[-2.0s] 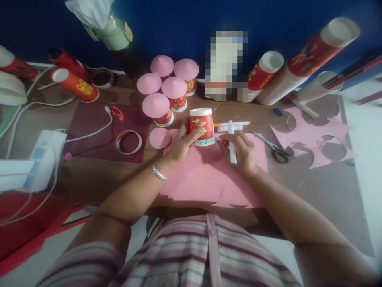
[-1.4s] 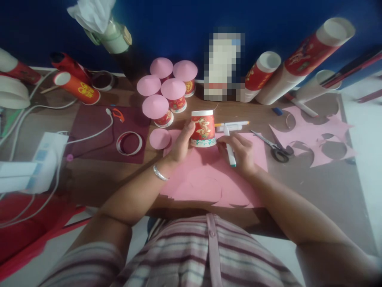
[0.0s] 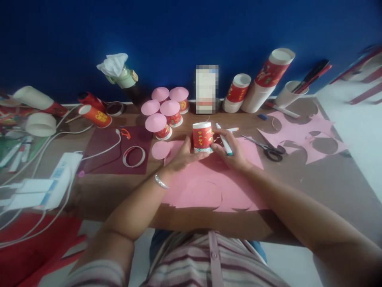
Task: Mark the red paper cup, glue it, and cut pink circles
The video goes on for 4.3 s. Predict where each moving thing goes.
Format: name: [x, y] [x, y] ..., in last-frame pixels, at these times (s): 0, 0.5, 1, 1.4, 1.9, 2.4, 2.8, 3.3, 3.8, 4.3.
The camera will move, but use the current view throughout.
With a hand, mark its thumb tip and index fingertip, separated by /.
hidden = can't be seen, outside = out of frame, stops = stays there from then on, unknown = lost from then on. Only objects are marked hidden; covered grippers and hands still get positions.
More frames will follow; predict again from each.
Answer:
red paper cup: [202, 137] [201, 138] [203, 138] [203, 138] [204, 140] [204, 138] [202, 140] [204, 141] [196, 132] [196, 131]
white marker with teal end: [224, 141] [225, 141] [225, 140] [225, 140] [225, 140] [225, 141] [224, 141] [223, 142] [224, 164] [228, 154]
left hand: [209, 153]/[205, 134] [211, 155]/[200, 132] [215, 158]/[202, 131] [215, 157]/[203, 130] [217, 160]/[201, 135] [213, 154]/[205, 135] [216, 160]/[198, 127] [217, 159]/[203, 132] [208, 148]/[195, 129] [206, 148]/[199, 131]
right hand: [212, 145]/[213, 133] [214, 143]/[213, 133] [213, 143]/[212, 132] [215, 141]/[213, 133] [213, 143]/[213, 133] [214, 142]/[213, 132] [212, 143]/[212, 133] [210, 148]/[214, 132] [216, 165]/[206, 149] [220, 153]/[215, 147]

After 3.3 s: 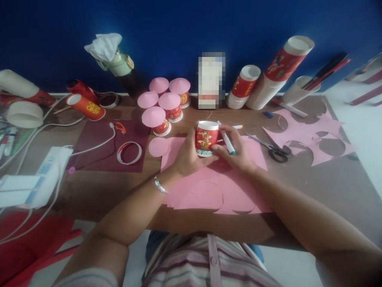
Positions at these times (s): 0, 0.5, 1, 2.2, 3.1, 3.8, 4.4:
red paper cup: [207, 139] [198, 129] [198, 128] [202, 132] [204, 134] [204, 134] [203, 145]
white marker with teal end: [227, 140] [230, 165] [236, 155] [233, 141] [228, 141] stops
left hand: [219, 159]/[205, 128] [210, 147]/[196, 125] [208, 147]/[201, 127] [215, 151]/[203, 128] [217, 156]/[203, 131] [215, 152]/[205, 128] [216, 158]/[198, 119]
right hand: [213, 147]/[217, 129] [220, 167]/[209, 149] [226, 153]/[220, 146] [219, 143]/[220, 132] [214, 146]/[218, 132] [216, 143]/[219, 130] [217, 142]/[218, 131]

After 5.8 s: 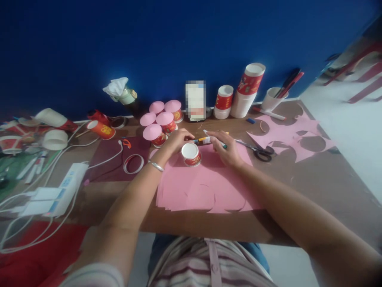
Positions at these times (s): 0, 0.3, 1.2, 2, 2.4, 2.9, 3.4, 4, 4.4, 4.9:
white marker with teal end: [215, 139] [213, 140] [208, 140] [203, 144] stops
white glue tube: hidden hidden hidden hidden [211, 137] [199, 144] [217, 125] [206, 131] [202, 136] [204, 132]
translucent glue cap: hidden hidden hidden hidden hidden [179, 150] [165, 138] hidden hidden hidden
left hand: [194, 142]/[195, 139] [190, 140]/[190, 139] [192, 138]/[195, 137] [176, 145]/[182, 142] [172, 146]/[178, 144] [183, 157]/[179, 135] [175, 140]/[177, 137] [189, 141]/[195, 141] [187, 143]/[194, 139] [191, 140]/[194, 133]
right hand: [211, 137]/[206, 135] [209, 139]/[210, 140] [208, 140]/[207, 142] [211, 140]/[208, 140] [215, 138]/[214, 138] [198, 144]/[194, 141] [218, 128]/[215, 125] [211, 129]/[207, 130] [207, 134]/[203, 134] [210, 131]/[208, 131]

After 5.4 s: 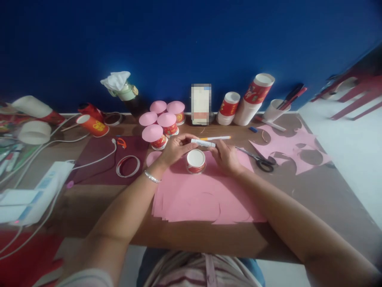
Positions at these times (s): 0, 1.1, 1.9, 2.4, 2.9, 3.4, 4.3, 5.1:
white glue tube: [204, 143] [203, 142] [203, 141] [203, 141] [209, 140] [220, 136] [212, 147] [213, 144]
left hand: [199, 146]/[198, 140] [201, 145]/[200, 141] [200, 144]/[200, 139] [200, 144]/[200, 139] [201, 143]/[201, 132] [205, 174]/[204, 151] [204, 172]/[197, 152] [204, 172]/[197, 151]
right hand: [209, 145]/[209, 147] [214, 141]/[215, 154] [213, 140]/[214, 154] [214, 139]/[214, 154] [214, 141]/[213, 138] [218, 136]/[219, 134] [203, 150]/[209, 150] [203, 148]/[211, 149]

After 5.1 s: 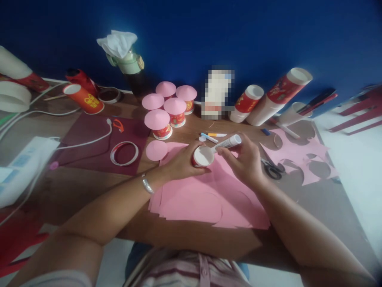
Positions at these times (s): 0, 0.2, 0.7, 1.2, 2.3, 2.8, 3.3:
white glue tube: [228, 143] [230, 142] [224, 140] [222, 140] [212, 138] [211, 137] [203, 136]
left hand: [210, 171]/[205, 147] [210, 172]/[207, 148] [211, 174]/[210, 150] [212, 174]/[212, 149] [212, 174]/[209, 151] [211, 174]/[210, 152] [212, 174]/[210, 159]
right hand: [216, 146]/[224, 148] [218, 144]/[224, 146] [214, 144]/[222, 146] [212, 143]/[219, 146] [202, 144]/[208, 139] [200, 143]/[205, 139] [195, 143]/[201, 142]

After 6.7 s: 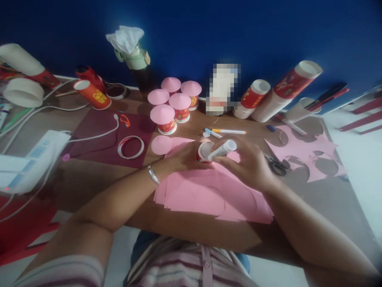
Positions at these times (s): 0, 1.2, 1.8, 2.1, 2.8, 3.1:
white glue tube: [223, 149] [223, 161] [234, 154] [235, 147] [237, 146] [231, 156]
right hand: [212, 157]/[213, 151] [215, 164]/[215, 158] [221, 158]/[223, 152] [223, 153]/[224, 148] [225, 150]/[227, 147] [220, 160]/[223, 153]

